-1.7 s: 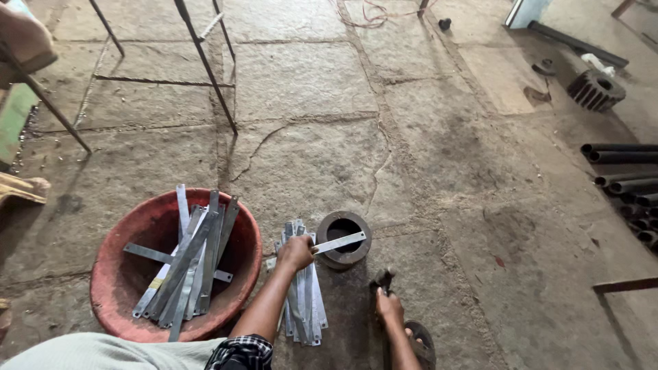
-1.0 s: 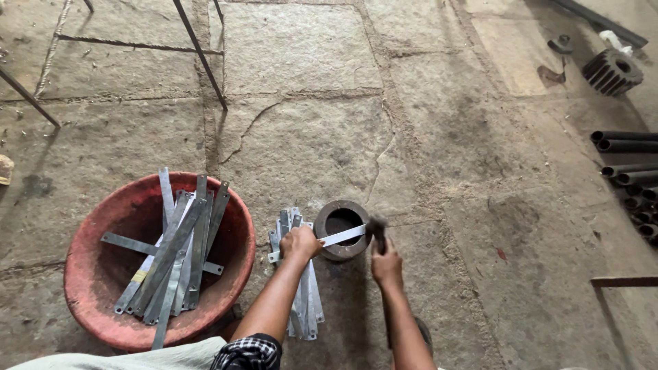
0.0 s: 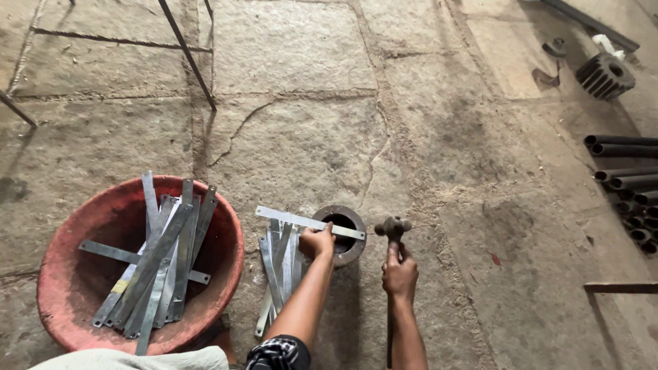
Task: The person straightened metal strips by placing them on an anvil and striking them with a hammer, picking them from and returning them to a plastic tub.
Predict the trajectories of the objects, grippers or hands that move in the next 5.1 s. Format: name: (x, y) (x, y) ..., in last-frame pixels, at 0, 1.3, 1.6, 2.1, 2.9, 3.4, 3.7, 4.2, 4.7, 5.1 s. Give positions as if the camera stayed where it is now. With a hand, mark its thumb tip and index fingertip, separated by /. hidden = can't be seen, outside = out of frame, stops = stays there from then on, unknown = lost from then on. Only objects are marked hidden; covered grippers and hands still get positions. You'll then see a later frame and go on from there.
ball-peen hammer: (394, 267) (384, 295) (381, 293) (384, 300) (381, 299) (392, 259) (382, 260) (389, 272) (398, 278) (394, 276)
flat metal strip: (311, 223) (290, 282) (292, 287) (292, 287) hidden hidden hidden hidden hidden hidden
flat metal strip: (183, 247) (183, 247) (183, 247) (183, 247) (323, 237) (315, 244) (313, 248) (314, 249) (287, 227) (312, 230)
left hand: (331, 222)/(325, 233) (298, 281)/(292, 279) (239, 215)/(232, 215) (131, 261)/(136, 266) (312, 246)/(322, 231) (306, 251)/(316, 241) (304, 254)/(315, 241) (307, 250)/(311, 241) (306, 225)/(302, 226) (330, 228)/(325, 236)
right hand: (395, 244)/(390, 245) (375, 276)/(382, 283) (374, 278)/(380, 284) (376, 283)/(382, 286) (377, 282)/(383, 284) (387, 239)/(386, 235) (376, 241)/(375, 252) (385, 249)/(387, 254) (393, 252)/(393, 258) (388, 248)/(389, 249)

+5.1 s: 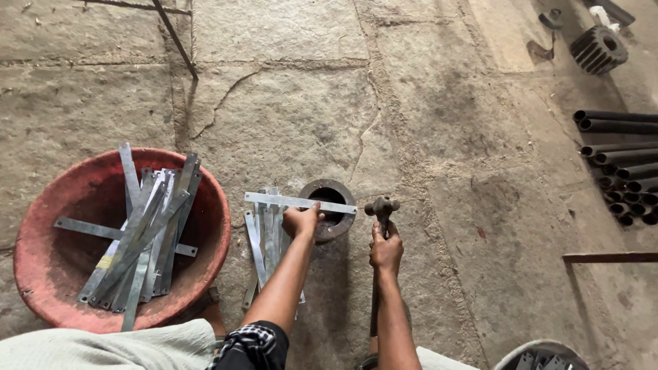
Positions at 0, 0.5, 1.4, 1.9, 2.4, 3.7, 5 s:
ball-peen hammer: (381, 250) (365, 247) (377, 267) (374, 271) (375, 277) (378, 249) (378, 254)
flat metal strip: (300, 203) (298, 202) (291, 232) (275, 264) (275, 264) hidden hidden
flat metal strip: (141, 247) (141, 247) (141, 247) (154, 252) (269, 209) (298, 228) (304, 205)
left hand: (318, 202)/(314, 210) (316, 202)/(309, 211) (295, 232)/(286, 227) (153, 231)/(143, 233) (272, 197)/(277, 196) (324, 220)/(305, 219) (316, 203)/(310, 213)
right hand: (376, 222)/(377, 223) (360, 224)/(359, 221) (372, 246)/(377, 252) (369, 250)/(375, 254) (372, 254)/(377, 255) (372, 227)/(376, 223) (374, 228)/(375, 227)

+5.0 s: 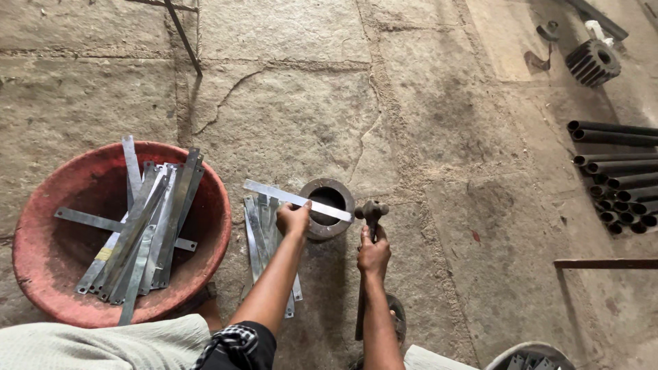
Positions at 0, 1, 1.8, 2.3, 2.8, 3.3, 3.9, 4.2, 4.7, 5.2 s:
ball-peen hammer: (369, 252) (364, 257) (364, 275) (367, 276) (363, 282) (373, 257) (366, 242) (378, 250) (377, 246) (363, 250)
flat metal strip: (298, 201) (297, 200) (271, 248) (277, 255) (277, 255) hidden hidden hidden hidden hidden
flat metal strip: hidden hidden hidden (165, 228) (273, 208) (300, 221) (301, 219) (304, 195) (300, 192) (298, 192)
left hand: (310, 201)/(303, 211) (308, 202)/(298, 208) (275, 239)/(265, 234) (189, 216)/(176, 210) (280, 203)/(276, 205) (306, 217)/(296, 220) (308, 217)/(297, 220) (312, 201)/(311, 197) (323, 197)/(314, 205) (320, 197)/(312, 204)
right hand: (365, 226)/(366, 226) (356, 231)/(360, 234) (360, 252)/(366, 257) (364, 255)/(369, 258) (362, 259)/(366, 263) (375, 234)/(372, 232) (366, 217)/(362, 220) (377, 223)/(374, 229) (376, 219)/(375, 220) (361, 222)/(362, 224)

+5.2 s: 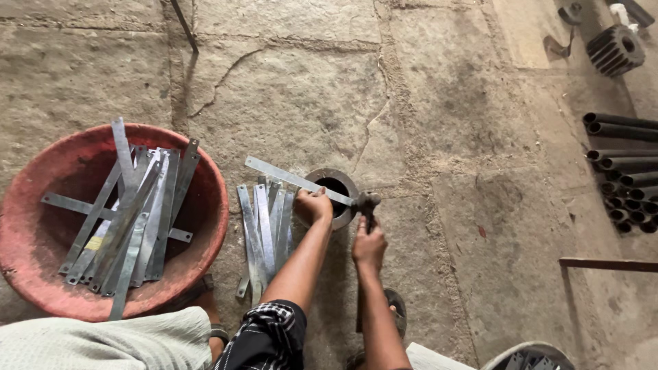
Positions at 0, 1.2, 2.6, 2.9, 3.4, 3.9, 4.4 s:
ball-peen hammer: (366, 245) (374, 259) (372, 260) (386, 239) (376, 233) (391, 195) (395, 179)
flat metal strip: (300, 182) (280, 244) hidden hidden hidden hidden hidden
flat metal strip: hidden hidden (311, 205) (307, 206) (305, 206) (288, 184) (287, 191)
left hand: (323, 187)/(315, 194) (229, 197)/(222, 199) (323, 205)/(308, 196) (319, 206)/(299, 202) (314, 205)/(299, 201) (298, 185)/(298, 184) (299, 187)/(295, 188)
right hand: (364, 215)/(366, 217) (372, 236)/(376, 244) (372, 240)/(374, 244) (390, 216)/(388, 214) (374, 207)/(376, 204) (385, 164)/(377, 167) (391, 148)/(381, 151)

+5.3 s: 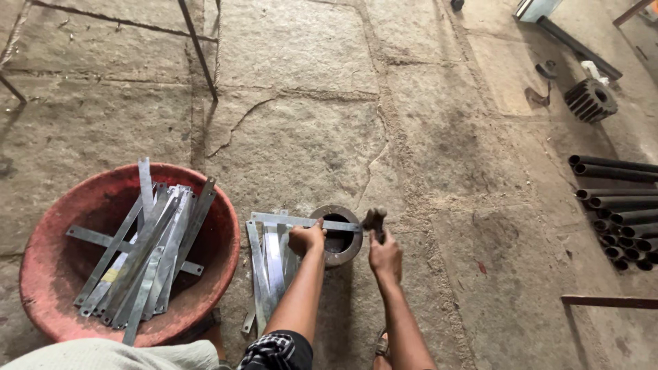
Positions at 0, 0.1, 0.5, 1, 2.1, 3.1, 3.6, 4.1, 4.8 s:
ball-peen hammer: (380, 252) (385, 250) (380, 250) (372, 240) (344, 216) (334, 236) (331, 241) (342, 243) (341, 239)
flat metal strip: (306, 222) (306, 222) (293, 215) (256, 243) hidden hidden hidden hidden hidden
flat metal strip: (142, 296) (142, 296) (142, 296) (142, 296) (225, 276) (256, 265) (255, 263) (267, 246) (246, 240)
left hand: (321, 218)/(315, 231) (321, 216)/(316, 230) (306, 214)/(294, 219) (259, 249)/(248, 244) (276, 241)/(266, 229) (274, 252)/(266, 255) (276, 251)/(265, 254) (280, 239)/(276, 239) (245, 233)/(246, 237)
right hand: (378, 235)/(375, 235) (379, 233)/(376, 235) (371, 229)/(377, 228) (362, 229)/(367, 226) (328, 212)/(329, 206) (319, 231)/(318, 220) (320, 233)/(326, 227) (330, 230)/(335, 229) (330, 229)/(327, 225)

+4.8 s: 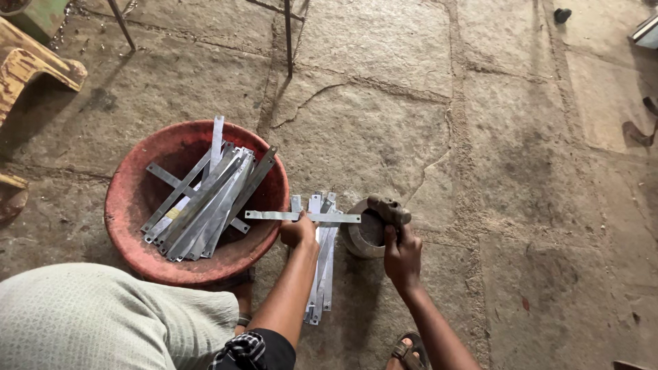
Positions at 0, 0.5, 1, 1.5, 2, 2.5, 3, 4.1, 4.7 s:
ball-peen hammer: (397, 238) (378, 246) (423, 239) (413, 235) (426, 237) (438, 209) (427, 236) (443, 237) (420, 240)
flat metal strip: (303, 217) (302, 217) (309, 205) (313, 242) (317, 251) hidden hidden hidden hidden
flat metal strip: hidden hidden hidden hidden (231, 200) (332, 217) (349, 222) (352, 226) (355, 227)
left hand: (303, 210)/(302, 214) (301, 211)/(302, 217) (314, 203)/(309, 204) (314, 230)/(308, 221) (255, 198)/(249, 190) (355, 211)/(355, 206) (363, 226)/(369, 214) (373, 224)/(363, 219) (370, 222)/(358, 217)
right hand: (389, 225)/(385, 221) (370, 231)/(373, 225) (416, 224)/(420, 227) (407, 221)/(410, 223) (417, 221)/(419, 224) (425, 199)/(429, 197) (418, 226)/(418, 221) (441, 216)/(437, 216) (416, 219)/(421, 224)

